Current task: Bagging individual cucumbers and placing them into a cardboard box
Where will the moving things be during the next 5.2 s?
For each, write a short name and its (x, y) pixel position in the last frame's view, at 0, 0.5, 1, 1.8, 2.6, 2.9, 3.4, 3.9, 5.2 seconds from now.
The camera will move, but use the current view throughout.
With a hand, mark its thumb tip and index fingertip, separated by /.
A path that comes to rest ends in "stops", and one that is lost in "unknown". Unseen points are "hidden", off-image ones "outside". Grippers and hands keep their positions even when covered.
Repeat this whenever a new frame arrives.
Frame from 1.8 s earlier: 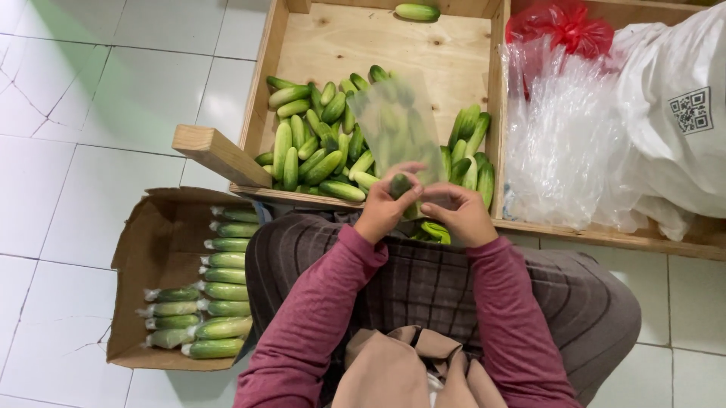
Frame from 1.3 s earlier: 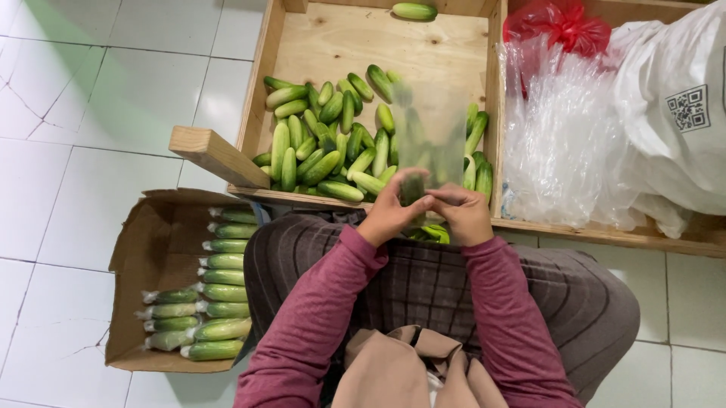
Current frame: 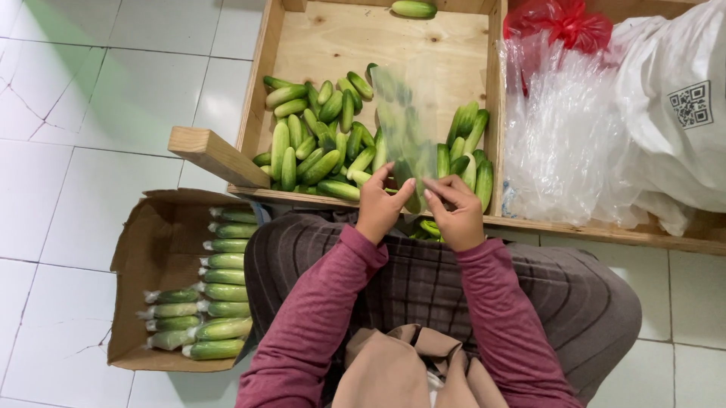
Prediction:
green cucumber with pale end: (408, 190) (406, 191) (407, 190) (399, 188) (397, 218) (398, 219) hidden hidden (398, 205)
small clear plastic bag: (406, 134) (403, 131) (409, 131) (379, 131) (408, 167) (437, 189) (442, 206) (431, 201) (432, 188)
left hand: (413, 180)/(402, 162) (419, 183)/(405, 167) (411, 179)/(418, 162) (408, 171)/(410, 168) (404, 199)/(418, 193) (436, 218)/(427, 215) (440, 237)/(431, 219) (442, 215)/(429, 206) (428, 192)/(425, 190)
right hand: (426, 191)/(423, 179) (414, 198)/(415, 180) (414, 195)/(416, 173) (402, 208)/(406, 179) (422, 195)/(424, 174) (449, 181)/(449, 185) (429, 205)/(434, 193) (497, 182)/(483, 185) (487, 171)/(487, 168)

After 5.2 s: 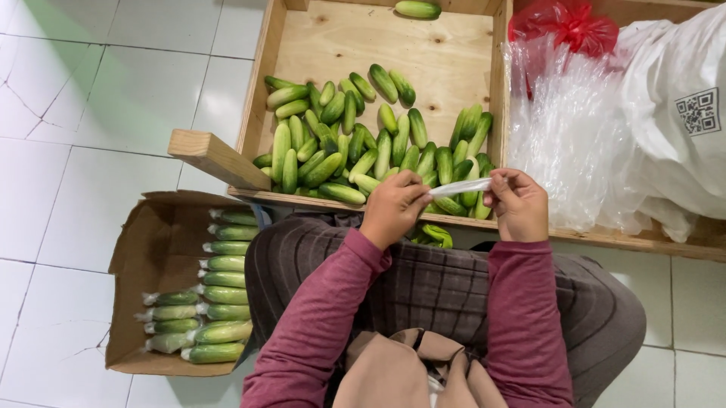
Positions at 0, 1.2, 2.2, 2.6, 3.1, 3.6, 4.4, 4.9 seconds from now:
green cucumber with pale end: (403, 210) (440, 178) (415, 218) (423, 218) (420, 214) (420, 219) (421, 215) (430, 216)
small clear plastic bag: (437, 193) (437, 178) (415, 213) (425, 210) (424, 205) (422, 213) (422, 210) (431, 211)
left hand: (433, 197)/(430, 195) (409, 174)/(405, 177) (413, 184)/(415, 181) (438, 196)/(431, 188) (434, 196)/(427, 189) (429, 202)/(424, 192) (427, 191)/(427, 182) (436, 198)/(442, 176)
right hand: (492, 176)/(492, 173) (437, 189)/(444, 190) (415, 196)/(417, 194) (441, 184)/(439, 186) (454, 177)/(444, 183) (434, 194)/(436, 177) (431, 190)/(436, 176) (436, 191)/(437, 189)

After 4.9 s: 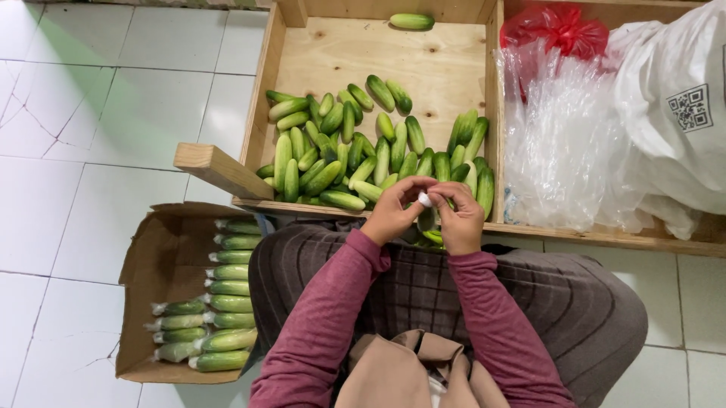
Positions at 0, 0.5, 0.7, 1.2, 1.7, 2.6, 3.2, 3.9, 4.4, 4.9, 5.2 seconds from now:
green cucumber with pale end: (425, 218) (419, 218) (422, 219) (415, 213) (375, 195) (191, 281) (201, 281) (193, 286) (183, 288) (189, 291) (189, 291)
small clear plastic bag: (425, 212) (422, 211) (428, 209) (416, 205) (368, 189) (187, 282) (199, 282) (190, 287) (180, 289) (186, 291) (186, 291)
left hand: (430, 199)/(436, 177) (429, 199)/(443, 172) (433, 207)/(446, 182) (419, 186)/(418, 159) (354, 174)/(331, 157) (209, 299)/(194, 300) (190, 303)/(185, 303) (187, 304)/(180, 294) (204, 300)/(192, 294) (224, 293)/(211, 282) (264, 240)/(257, 225)
right hand: (429, 192)/(430, 190) (431, 190)/(430, 192) (444, 186)/(443, 189) (454, 177)/(437, 176) (400, 218)/(401, 194) (198, 278)/(202, 273) (220, 275)/(216, 268) (225, 292)/(217, 286) (207, 255)/(194, 242) (317, 212)/(314, 192) (447, 189)/(443, 184)

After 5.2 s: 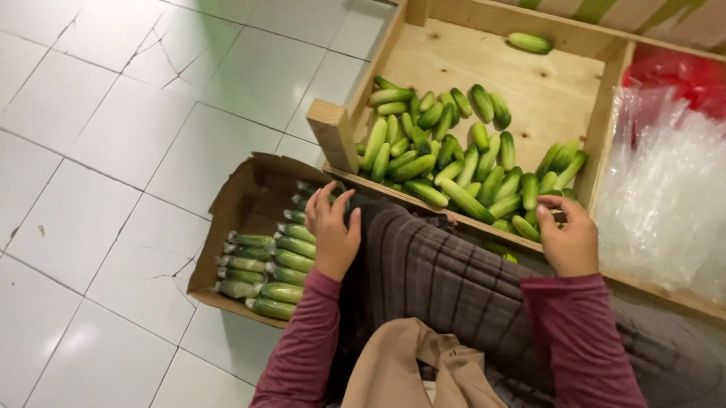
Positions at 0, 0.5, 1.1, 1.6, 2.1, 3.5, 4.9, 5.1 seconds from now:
lime green cloth: (508, 257) (483, 258) (476, 234) (504, 212) (496, 218) (497, 219) (557, 213) (530, 210)
dark green cucumber: (446, 152) (446, 152) (446, 152) (446, 152) (446, 152) hidden (526, 238) (504, 216)
left hand: (354, 209)/(352, 193) (471, 209)/(468, 194) (448, 164)/(451, 159) (441, 181)/(436, 176) (448, 176)/(442, 176) (466, 147)/(462, 131) (535, 216)/(538, 215) (504, 195)/(513, 197)
right hand: (543, 208)/(537, 202) (479, 266)/(485, 261) (479, 250)/(479, 254) (516, 217)/(515, 206) (486, 239)/(499, 224) (496, 227)/(512, 205) (561, 206)/(555, 203) (527, 209)/(541, 186)

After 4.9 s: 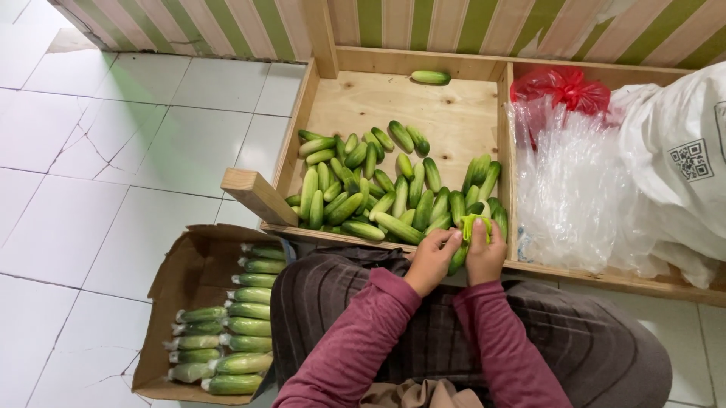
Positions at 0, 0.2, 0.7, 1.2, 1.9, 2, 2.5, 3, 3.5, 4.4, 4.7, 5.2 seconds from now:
lime green cloth: (475, 228) (445, 232) (465, 234) (432, 230) (437, 228) (431, 230) (460, 224) (452, 229) (432, 232) (452, 226) (453, 226) (438, 228)
dark green cucumber: (457, 256) (436, 238) (449, 251) (423, 238) (425, 237) (422, 238) (444, 248) (438, 246) (422, 240) (436, 249) (437, 250) (428, 238)
left hand: (459, 233)/(463, 232) (433, 219)/(441, 218) (451, 225)/(460, 229) (420, 216)/(430, 214) (420, 211)/(431, 216) (418, 210)/(427, 211) (442, 224)/(446, 237) (441, 216)/(448, 224) (421, 215)/(431, 216) (440, 222)/(446, 228) (439, 222)/(445, 228) (427, 216)/(434, 219)
right hand: (479, 220)/(476, 218) (445, 230)/(454, 207) (461, 225)/(470, 214) (424, 236)/(432, 207) (431, 233)/(444, 203) (422, 237)/(436, 205) (458, 220)/(460, 211) (448, 223)/(457, 209) (422, 237)/(440, 207) (446, 224)/(454, 209) (448, 220)/(450, 212) (429, 233)/(443, 205)

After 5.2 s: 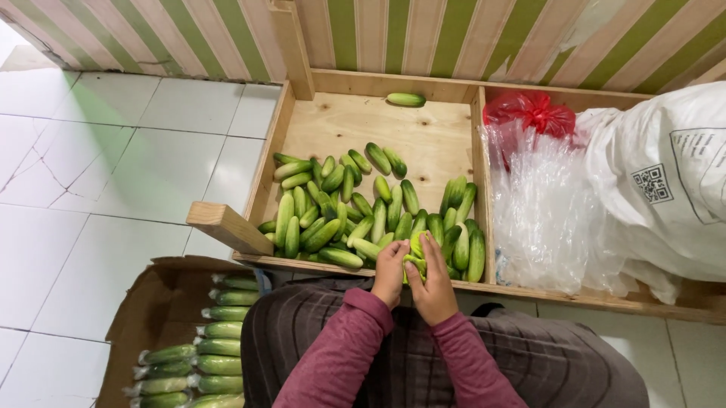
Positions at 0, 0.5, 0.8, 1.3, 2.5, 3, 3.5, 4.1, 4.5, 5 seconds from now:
lime green cloth: (415, 258) (438, 249) (417, 252) (427, 249) (441, 251) (415, 254) (430, 248) (437, 252) (408, 251) (428, 246)
dark green cucumber: (406, 265) (424, 275) (408, 263) (414, 269) (425, 278) (404, 271) (416, 276) (422, 281) (402, 273) (420, 272)
left hand: (405, 242)/(412, 245) (422, 246)/(428, 251) (406, 238)/(408, 243) (413, 241)/(418, 241) (428, 246)/(433, 250) (399, 239)/(405, 243) (418, 244)/(424, 249) (428, 247)/(430, 259) (394, 234)/(401, 239) (420, 243)/(421, 250)
right hand: (407, 264)/(420, 234) (436, 242)/(436, 231) (411, 256)/(422, 229) (426, 250)/(431, 228) (443, 250)/(443, 233) (409, 261)/(415, 232) (429, 250)/(434, 229) (441, 251)/(440, 235) (411, 261)/(405, 238) (428, 249)/(431, 233)

